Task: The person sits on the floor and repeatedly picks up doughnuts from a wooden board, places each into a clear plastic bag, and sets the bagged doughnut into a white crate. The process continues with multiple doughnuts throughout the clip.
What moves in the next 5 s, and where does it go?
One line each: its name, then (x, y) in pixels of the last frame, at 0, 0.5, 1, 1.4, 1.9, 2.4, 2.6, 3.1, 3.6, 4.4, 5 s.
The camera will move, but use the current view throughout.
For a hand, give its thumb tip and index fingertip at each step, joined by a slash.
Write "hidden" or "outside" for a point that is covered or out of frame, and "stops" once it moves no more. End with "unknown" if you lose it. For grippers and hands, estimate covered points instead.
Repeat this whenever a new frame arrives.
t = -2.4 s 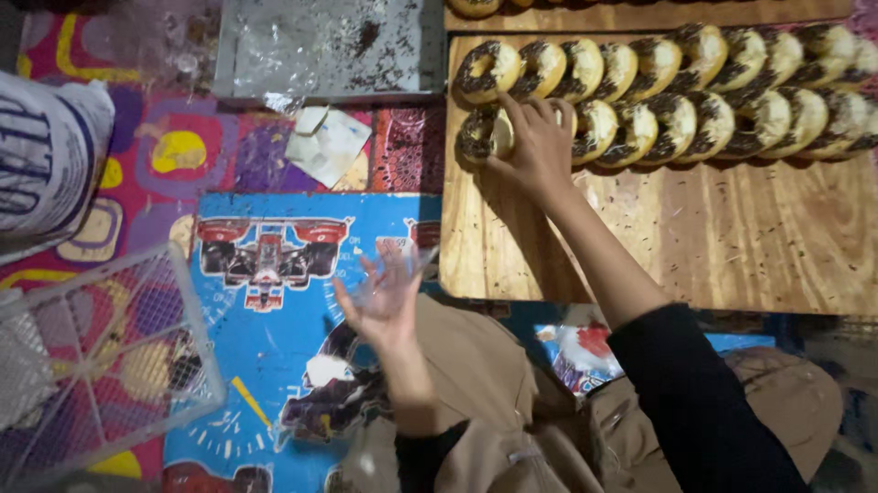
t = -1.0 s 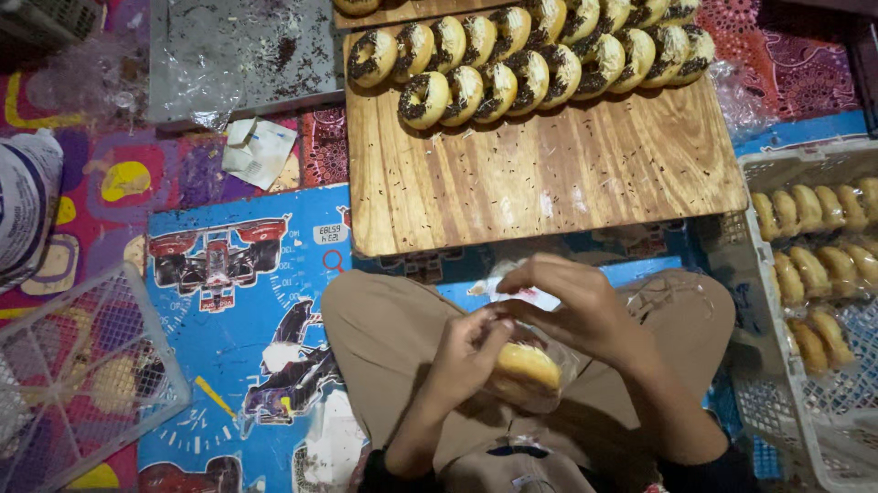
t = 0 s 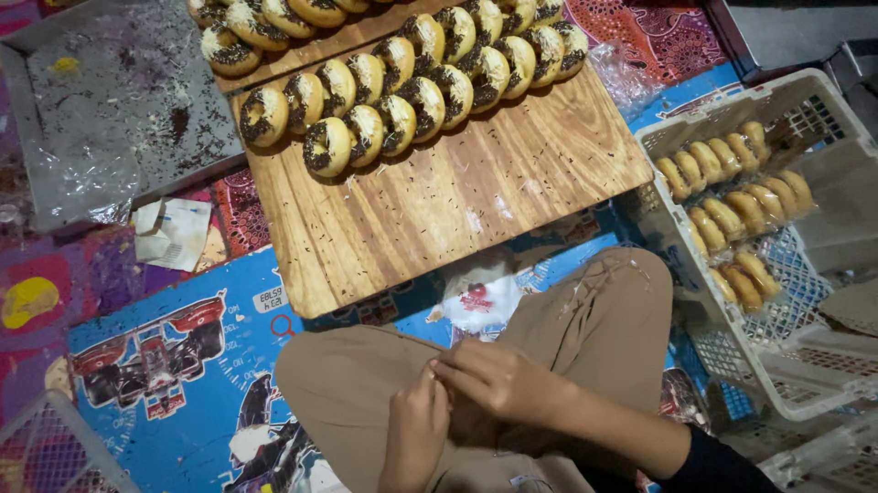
chocolate and cheese doughnut: (406, 357) (389, 336) (441, 405) (347, 361) (413, 313) (407, 317) (404, 318) (396, 323) stops
chocolate and cheese doughnut: (327, 147) (327, 147) (327, 147) (327, 147) (327, 147) (327, 147) (327, 147) (327, 147) (327, 147) (358, 309) (411, 350)
clear plastic bag with red logo: (410, 358) (395, 339) (441, 405) (352, 363) (413, 313) (407, 317) (404, 318) (396, 323) stops
clear plastic bag with red logo: hidden hidden hidden hidden hidden hidden (457, 292) (465, 314) (375, 293) (309, 300) (347, 330)
left hand: (440, 384)/(445, 377) (377, 385)/(357, 346) (401, 372)/(409, 375) (331, 403)/(334, 409) (396, 316)/(385, 323) (423, 309)/(413, 312) (443, 311)/(432, 302) (464, 311)/(443, 293) (332, 315)/(334, 265) (270, 301)/(276, 277) (310, 338)/(294, 297)
right hand: (460, 389)/(447, 368) (480, 362)/(471, 303) (450, 360)/(437, 358) (403, 366)/(409, 376) (473, 292)/(486, 278) (477, 290)/(477, 274) (476, 277)/(477, 267) (492, 312)/(488, 301) (395, 367)/(373, 300) (357, 329)/(382, 241) (419, 370)/(448, 283)

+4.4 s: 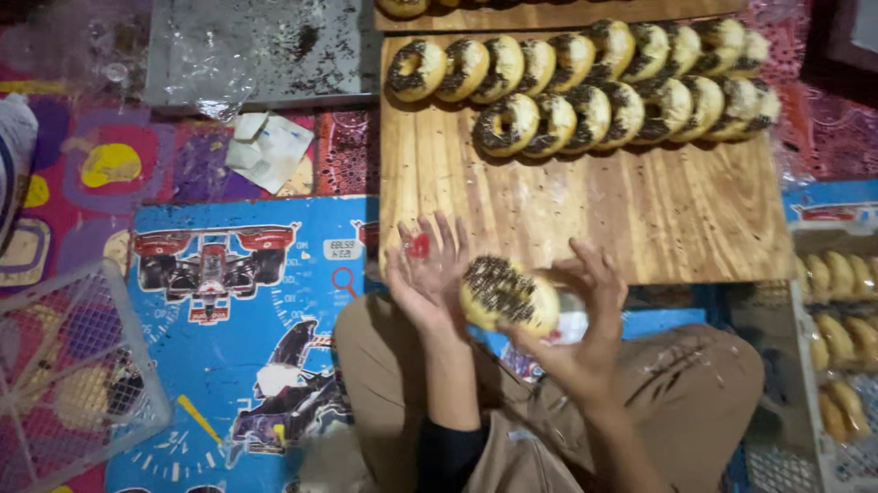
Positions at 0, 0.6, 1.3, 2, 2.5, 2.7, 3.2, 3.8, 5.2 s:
chocolate and cheese doughnut: (508, 297) (582, 369) (578, 324) (642, 472) (613, 442) (532, 409) (546, 378) (434, 332) (477, 326)
clear plastic bag with red logo: (428, 263) (491, 316) (576, 322) (644, 471) (615, 440) (533, 409) (544, 375) (437, 335) (478, 325)
left hand: (392, 251)/(403, 228) (454, 310)/(452, 262) (592, 339)/(610, 284) (610, 396)/(631, 398) (590, 413)/(580, 412) (510, 401)/(519, 401) (526, 423)/(497, 368) (412, 355)/(410, 357) (451, 311)/(447, 313)
right hand: (502, 317)/(567, 237) (575, 390)/(673, 318) (607, 387)/(623, 379) (653, 407)/(667, 392) (645, 435)/(626, 403) (641, 354)/(634, 337) (530, 397)/(543, 330) (478, 344)/(475, 352) (488, 348)/(499, 308)

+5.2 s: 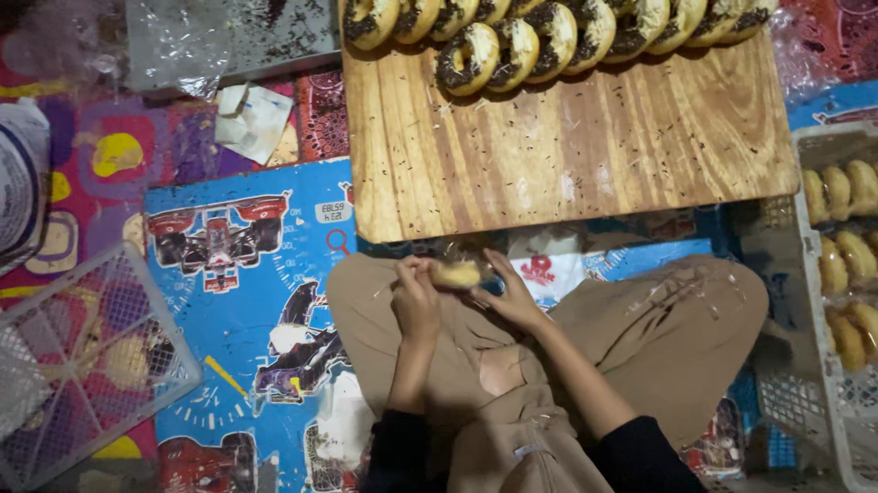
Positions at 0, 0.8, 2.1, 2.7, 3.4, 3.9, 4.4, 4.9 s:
chocolate and cheese doughnut: (457, 271) (403, 304) (477, 254) hidden hidden hidden (477, 257) (477, 257)
chocolate and cheese doughnut: (468, 59) (468, 59) (468, 59) (468, 59) (467, 260) (475, 290) (582, 448) (510, 395)
clear plastic bag with red logo: (457, 270) (403, 305) (477, 254) hidden hidden hidden (477, 257) (477, 257)
clear plastic bag with red logo: hidden hidden (538, 268) (440, 261) (393, 248) (467, 280) (583, 444) (513, 392)
left hand: (423, 259)/(419, 261) (371, 315)/(368, 320) (461, 252)/(454, 240) (395, 264)/(420, 237) (357, 250)/(378, 220) (444, 282)/(479, 236) (565, 383)/(575, 375) (490, 379)/(500, 376)
right hand: (472, 292)/(482, 252) (437, 304)/(442, 312) (556, 266)/(553, 256) (453, 339)/(436, 267) (482, 289)/(530, 205) (515, 331)/(523, 290) (561, 381)/(564, 345) (603, 334)/(595, 317)

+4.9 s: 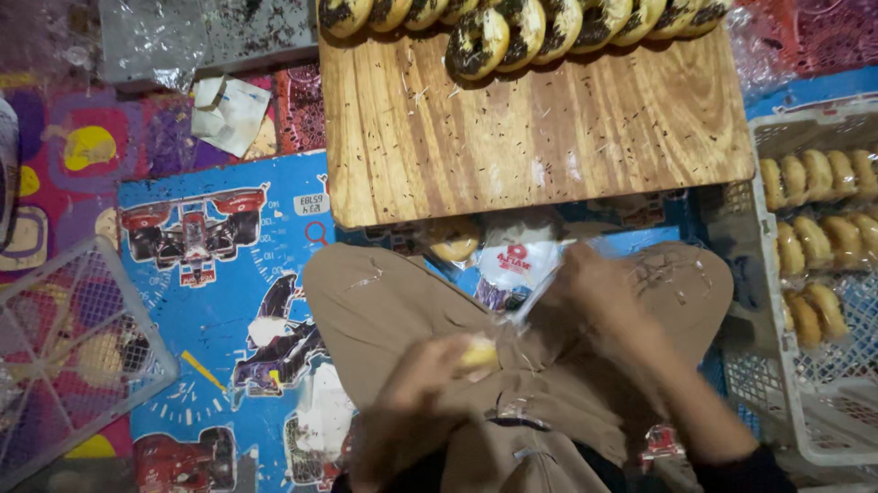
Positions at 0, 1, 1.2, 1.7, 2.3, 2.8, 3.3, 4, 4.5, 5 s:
chocolate and cheese doughnut: (476, 356) (388, 272) (379, 283) (464, 245) (463, 241) (462, 240) (447, 232) stops
chocolate and cheese doughnut: (477, 44) (477, 44) (477, 44) (477, 44) (477, 44) (477, 44) (477, 44) (477, 44) (450, 168) (480, 255)
clear plastic bag with red logo: (479, 353) (393, 274) (382, 282) (464, 244) (463, 241) (462, 241) (447, 232) stops
clear plastic bag with red logo: hidden hidden hidden hidden hidden (510, 262) (542, 231) (350, 220) (343, 211) (394, 236)
left hand: (459, 344)/(470, 344) (361, 292)/(360, 293) (360, 300)/(357, 305) (451, 241)/(444, 242) (447, 238)/(437, 233) (440, 238)/(430, 240) (587, 295)/(596, 287) (330, 211)/(330, 198) (294, 209)/(319, 174) (384, 238)/(387, 194)
right hand: (567, 300)/(559, 284) (448, 278)/(457, 293) (519, 290)/(533, 284) (526, 252)/(529, 239) (528, 239)/(532, 225) (535, 241)/(536, 233) (549, 267)/(546, 233) (442, 188)/(428, 161) (451, 189)/(476, 99) (471, 292)/(533, 211)

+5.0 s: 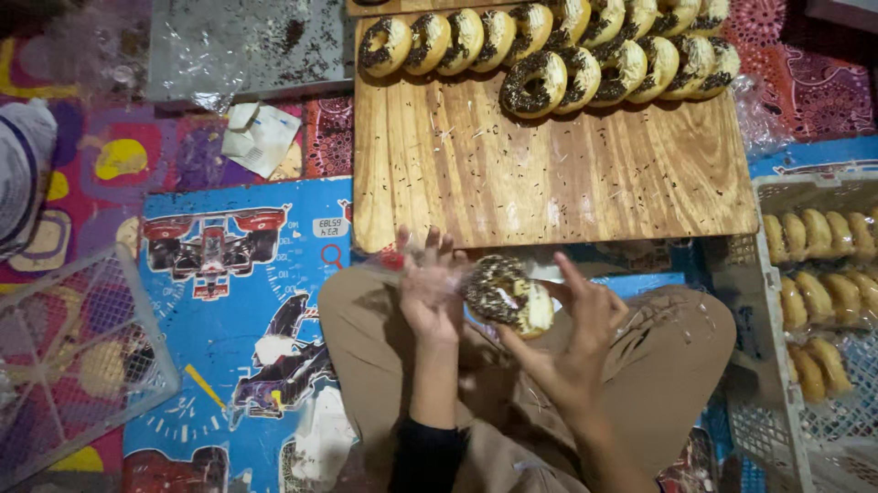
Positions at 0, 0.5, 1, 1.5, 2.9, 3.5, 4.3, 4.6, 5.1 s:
chocolate and cheese doughnut: (509, 296) (551, 318) (513, 326) (509, 319) hidden (463, 320) (435, 362) (421, 365) (422, 361)
clear plastic bag with red logo: (418, 271) (439, 294) (454, 291) (493, 313) hidden (461, 321) (433, 353) (421, 357) (421, 353)
left hand: (410, 273)/(415, 232) (391, 280)/(427, 265) (423, 300)/(450, 267) (454, 310)/(465, 274) (509, 390)/(504, 387) (451, 353)/(416, 309) (391, 304)/(396, 315) (380, 307)/(385, 317) (384, 310)/(386, 313)
right hand: (495, 331)/(561, 258) (542, 342)/(608, 281) (508, 363)/(570, 304) (509, 358)/(568, 290) (541, 396)/(519, 357) (488, 367)/(498, 304) (466, 299)/(460, 307) (455, 333)/(460, 316) (444, 312)/(446, 314)

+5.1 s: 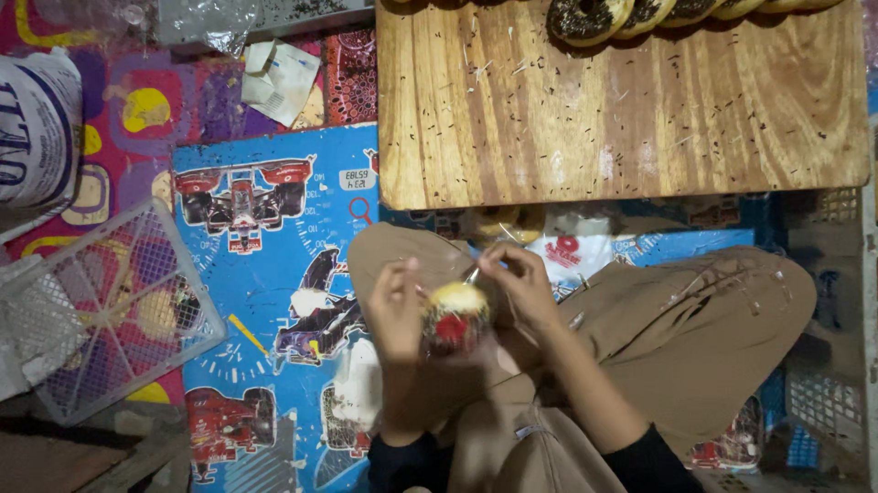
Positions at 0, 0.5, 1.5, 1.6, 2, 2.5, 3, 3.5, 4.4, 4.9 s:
chocolate and cheese doughnut: hidden hidden hidden hidden hidden (488, 247) (751, 267) outside outside outside
chocolate and cheese doughnut: hidden hidden hidden hidden hidden (484, 266) (743, 285) outside outside outside
chocolate and cheese doughnut: (503, 225) (503, 225) hidden hidden hidden (479, 287) (728, 303) outside outside outside
chocolate and cheese doughnut: (454, 318) (417, 295) (515, 235) (514, 237) (509, 230) (472, 307) (423, 306) outside outside outside
clear plastic bag with red logo: hidden hidden hidden hidden hidden (488, 247) (751, 267) outside outside outside
clear plastic bag with red logo: hidden hidden hidden hidden hidden (484, 266) (743, 285) outside outside outside
clear plastic bag with red logo: (503, 225) (503, 225) hidden hidden hidden (479, 287) (728, 303) outside outside outside
clear plastic bag with red logo: (453, 310) (419, 298) (515, 235) (514, 237) (509, 230) (472, 307) (423, 306) outside outside outside
left hand: (412, 265)/(415, 266) (391, 315)/(389, 320) (511, 223)/(497, 210) (513, 220)/(500, 208) (509, 208)/(506, 199) (499, 302)/(497, 259) (496, 294)/(492, 263) (559, 320)/(560, 287) (611, 349)/(618, 323) (496, 321)/(493, 307)
right hand: (478, 265)/(481, 267) (464, 301)/(474, 301) (526, 222)/(537, 224) (524, 220)/(539, 223) (514, 221)/(536, 223) (478, 339)/(514, 254) (447, 369)/(434, 329) outside (594, 332)/(580, 293) (625, 206)/(631, 188)

